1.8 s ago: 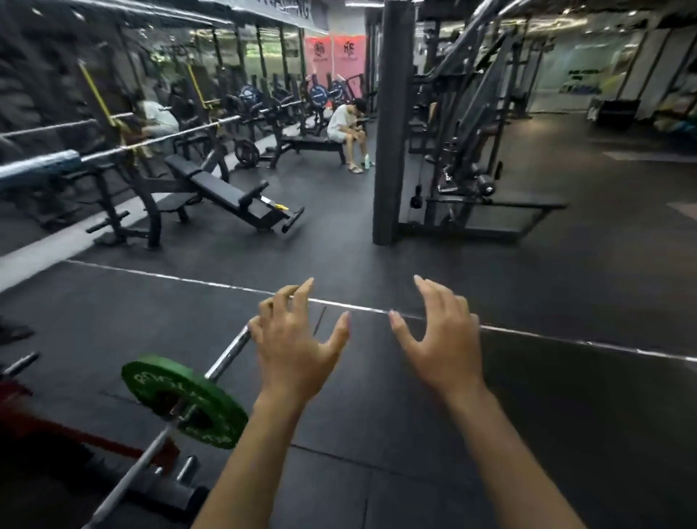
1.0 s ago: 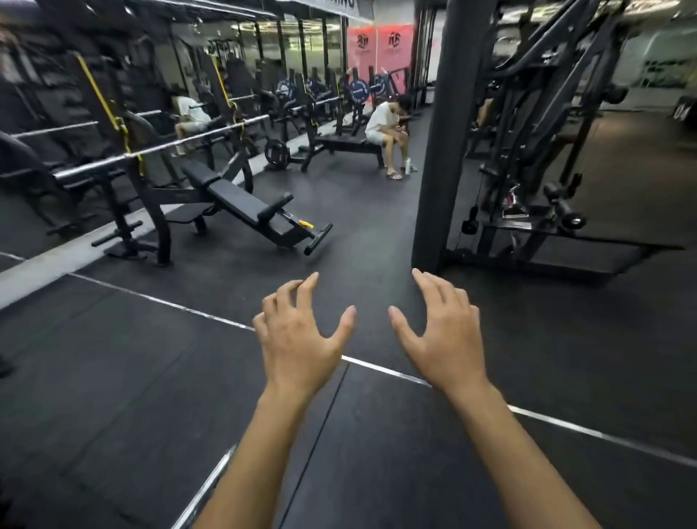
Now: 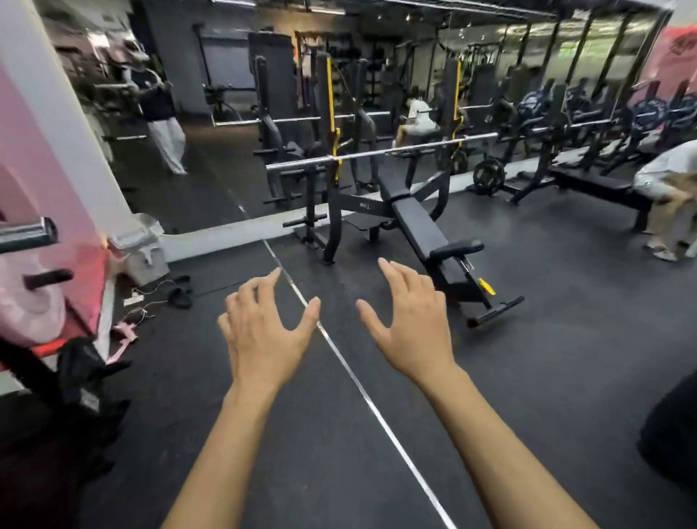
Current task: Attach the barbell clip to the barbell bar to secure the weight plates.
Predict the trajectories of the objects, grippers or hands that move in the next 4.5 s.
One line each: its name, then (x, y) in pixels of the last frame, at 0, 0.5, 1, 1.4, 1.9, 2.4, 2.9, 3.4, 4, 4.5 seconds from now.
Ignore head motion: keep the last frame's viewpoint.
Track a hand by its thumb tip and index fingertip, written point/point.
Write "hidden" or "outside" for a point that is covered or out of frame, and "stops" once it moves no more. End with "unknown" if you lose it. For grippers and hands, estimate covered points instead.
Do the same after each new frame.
left hand: (313, 299)/(275, 270) (239, 238)/(196, 233) (147, 237)/(87, 240) (127, 212)/(80, 214) (89, 178)/(45, 179) (28, 170)/outside outside outside outside outside
right hand: (361, 302)/(383, 264) (271, 229)/(273, 207) (172, 225)/(163, 201) (124, 197)/(115, 172) (102, 169)/(93, 154) (47, 167)/(39, 152) outside outside outside outside

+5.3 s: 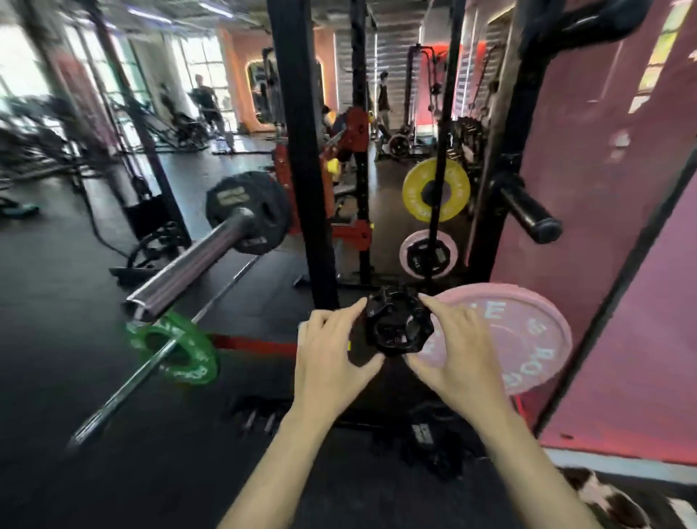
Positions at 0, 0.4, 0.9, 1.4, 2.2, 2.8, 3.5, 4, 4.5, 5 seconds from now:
black barbell clip: (396, 321) (222, 337) (120, 323) (185, 281) (244, 223) (243, 226) (238, 219) stops
left hand: (380, 355)/(363, 300) (205, 380)/(173, 323) (92, 361)/(67, 301) (164, 305)/(150, 261) (228, 243)/(222, 217) (231, 248)/(220, 235) (225, 239)/(219, 195) (223, 246)/(219, 197) (224, 246)/(222, 205) (225, 243)/(224, 205)
right hand: (406, 354)/(419, 297) (232, 376)/(232, 310) (107, 363)/(120, 300) (186, 305)/(191, 258) (245, 243)/(248, 210) (246, 244)/(247, 213) (233, 232)/(241, 208) (232, 232)/(242, 197) (235, 229)/(239, 201) (233, 226)/(242, 204)

